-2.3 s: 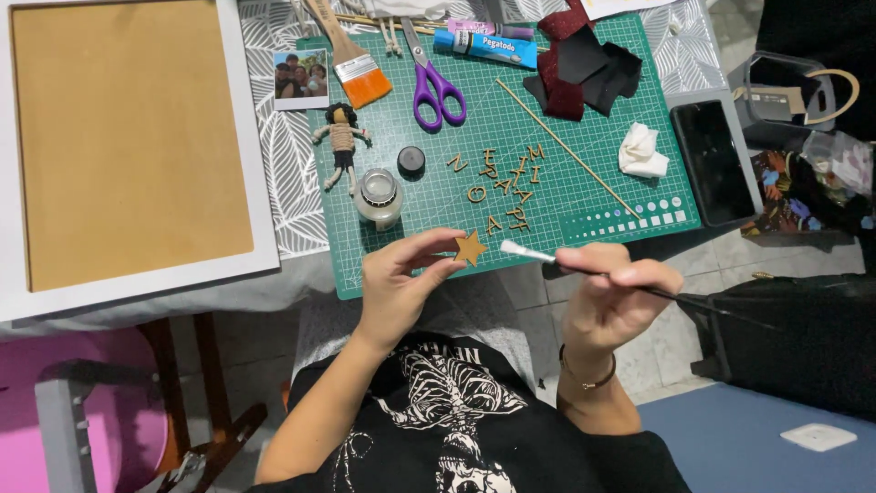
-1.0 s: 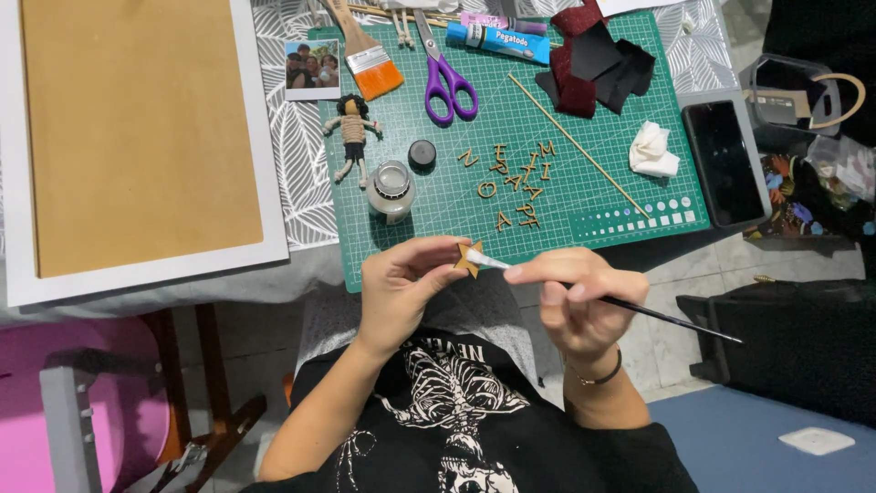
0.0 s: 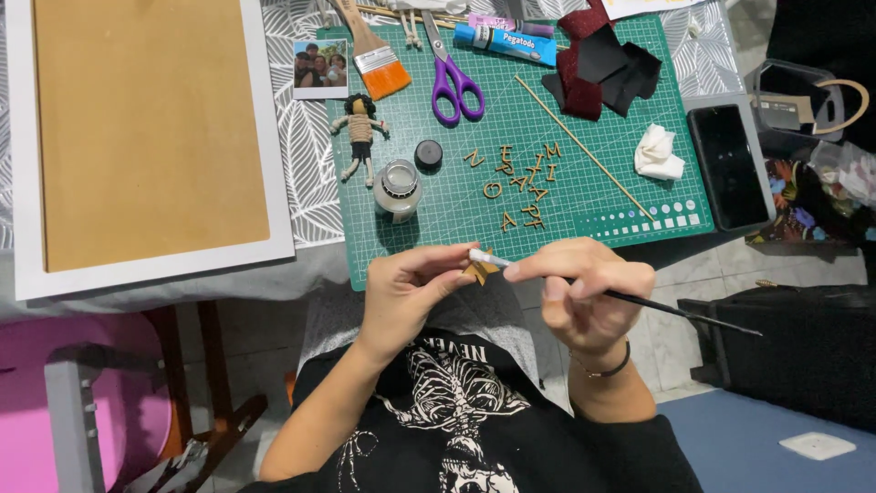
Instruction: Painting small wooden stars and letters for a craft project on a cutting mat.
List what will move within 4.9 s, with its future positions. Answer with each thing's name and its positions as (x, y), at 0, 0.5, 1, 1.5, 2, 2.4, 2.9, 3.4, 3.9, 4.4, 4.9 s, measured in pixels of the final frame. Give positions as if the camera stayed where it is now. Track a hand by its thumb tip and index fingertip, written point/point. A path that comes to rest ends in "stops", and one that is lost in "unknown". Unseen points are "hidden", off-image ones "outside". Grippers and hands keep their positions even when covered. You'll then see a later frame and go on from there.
small wooden star: (480, 267) (475, 263) (475, 261) (474, 265) (475, 270) (469, 266) (465, 264) (468, 271) (475, 281) stops
thin black-handled paintbrush: (616, 294) (631, 297) (620, 292) (635, 252) (612, 201) (631, 206) (629, 236) (612, 225) (583, 191) (573, 197) (582, 206)
left hand: (475, 278)/(471, 245) (468, 275)/(465, 243) (466, 272)/(463, 241) (465, 275)/(461, 242) (467, 278)/(462, 244) (462, 278)/(455, 244) (464, 281)/(453, 247) (469, 286)/(457, 252) (470, 291)/(466, 262) stops
right hand: (546, 274)/(549, 289) (552, 277)/(564, 297) (550, 274)/(560, 298) (579, 252)/(588, 257) (561, 221)/(586, 211) (576, 223)/(600, 216) (570, 246)/(594, 246) (562, 246)/(592, 232) (543, 222)/(569, 200) (528, 238)/(544, 210) (523, 245)/(540, 223)

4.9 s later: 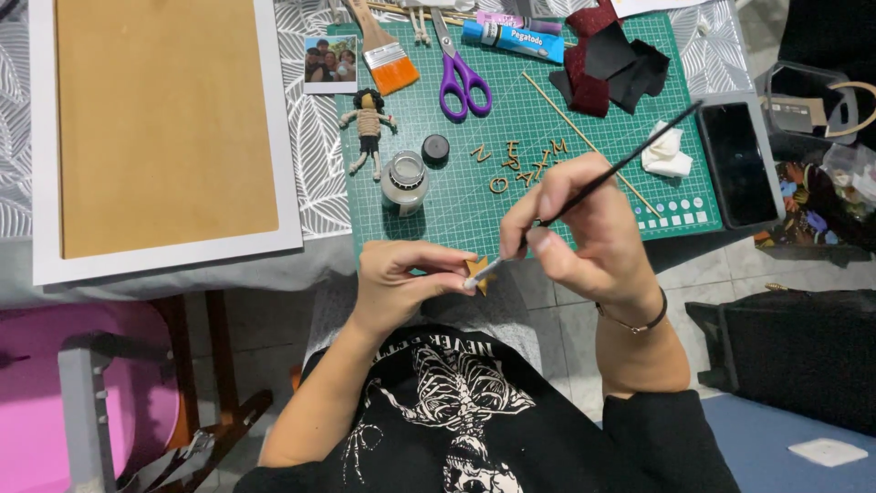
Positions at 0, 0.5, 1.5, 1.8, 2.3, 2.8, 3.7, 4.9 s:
small wooden star: (478, 274) (469, 266) (463, 261) (464, 265) (470, 272) (479, 282) (475, 265) (472, 260)
thin black-handled paintbrush: (584, 193) (625, 263) (618, 342) (621, 247) (624, 167) (573, 174) (537, 272) (601, 179)
left hand: (474, 286)/(469, 256) (466, 286)/(459, 253) (459, 279)/(448, 246) (459, 278)/(450, 248) (465, 281)/(460, 248) (470, 287)/(474, 256) (467, 278)/(467, 235) (466, 272)/(459, 245)
right hand: (526, 232)/(543, 209) (545, 269)/(590, 271) (541, 317)/(583, 351) (582, 252)/(616, 260) (573, 196)/(587, 154) (527, 226)/(518, 160) (491, 273)/(498, 249) (535, 215)/(559, 177)

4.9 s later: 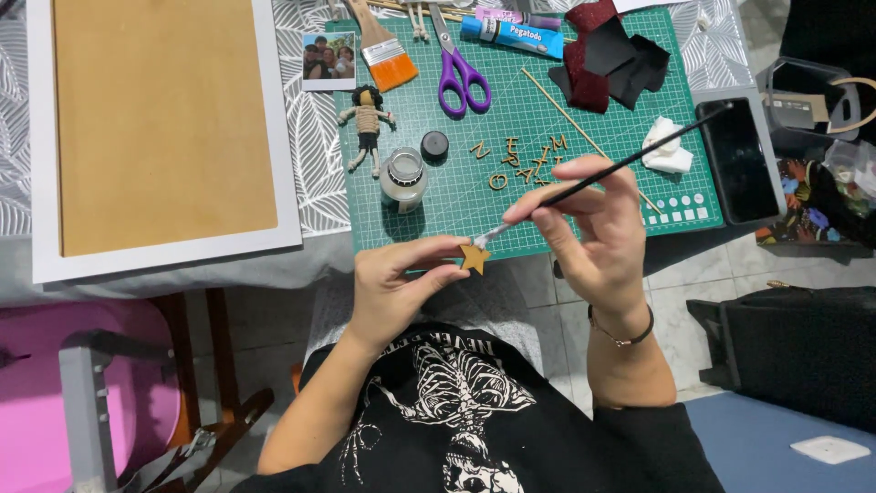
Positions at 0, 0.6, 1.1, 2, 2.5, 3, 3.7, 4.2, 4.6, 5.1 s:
thin black-handled paintbrush: (602, 174) (598, 174) (596, 178) (594, 182) (604, 185) (586, 172) (577, 164) (574, 185) (580, 176) (602, 170)
right hand: (536, 210)/(560, 172) (535, 213)/(560, 175) (532, 216)/(556, 177) (527, 219)/(553, 185) (530, 226)/(559, 184) (520, 217)/(542, 174) (513, 212)/(531, 168) (515, 232)/(530, 185) (520, 225)/(534, 179) (529, 226)/(548, 177)

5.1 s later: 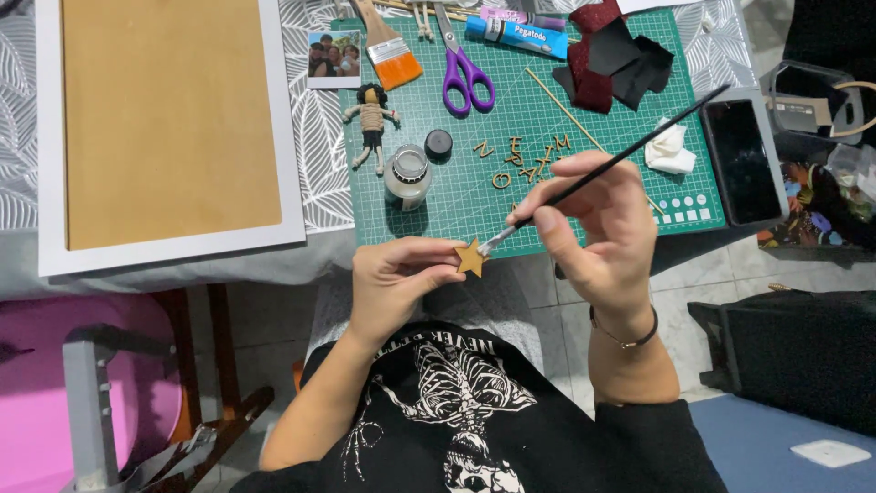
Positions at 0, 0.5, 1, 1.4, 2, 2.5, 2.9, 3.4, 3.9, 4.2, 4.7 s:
small wooden star: (471, 259) (469, 258) (472, 261) (471, 261) (470, 262) (461, 264) (415, 260) (395, 268) stops
thin black-handled paintbrush: (605, 167) (612, 164) (599, 158) (620, 225) (630, 209) (635, 161) (532, 110) (437, 114) (426, 116) (425, 116) (516, 55)
left hand: (462, 274)/(455, 243) (460, 274)/(452, 242) (464, 276)/(457, 243) (464, 275)/(455, 243) (461, 278)/(455, 246) (451, 277)/(445, 247) (409, 274)/(400, 248) (392, 278)/(382, 257) (391, 281)/(380, 260) (391, 282)/(380, 261) (385, 278)/(380, 256)
right hand: (532, 223)/(551, 174) (543, 214)/(564, 168) (533, 209)/(551, 163) (523, 239)/(543, 214) (563, 198)/(588, 193) (566, 167)/(583, 158) (472, 128)/(488, 111) (407, 138)/(398, 120) (403, 141)/(392, 127) (406, 143)/(391, 127) (457, 94)/(476, 75)

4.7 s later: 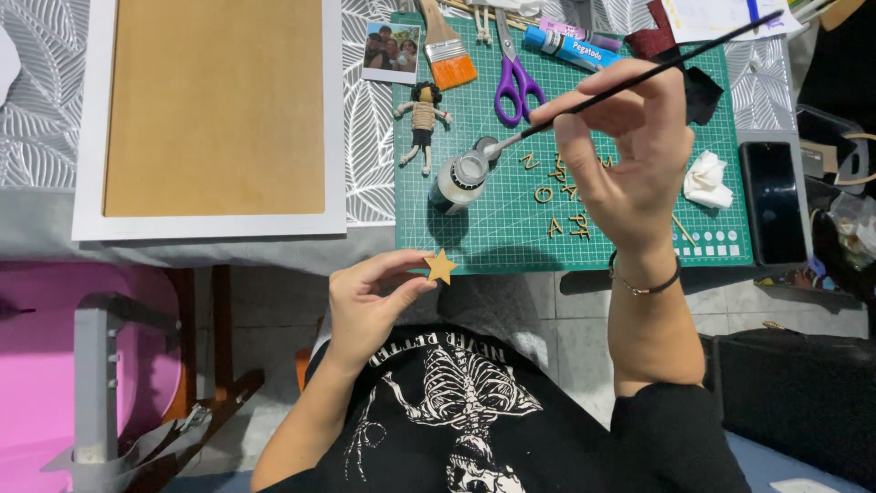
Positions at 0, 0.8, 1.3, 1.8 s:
small wooden star: (439, 267) (461, 262) (479, 268) (480, 268)
thin black-handled paintbrush: (634, 81) (626, 138) (623, 226) (612, 216)
left hand: (431, 281)/(428, 259) (450, 276)/(449, 252) (467, 281)/(467, 254) (469, 282)/(468, 254)
right hand: (560, 111)/(585, 95) (590, 148)/(618, 131) (561, 253)/(578, 227) (556, 242)/(570, 215)

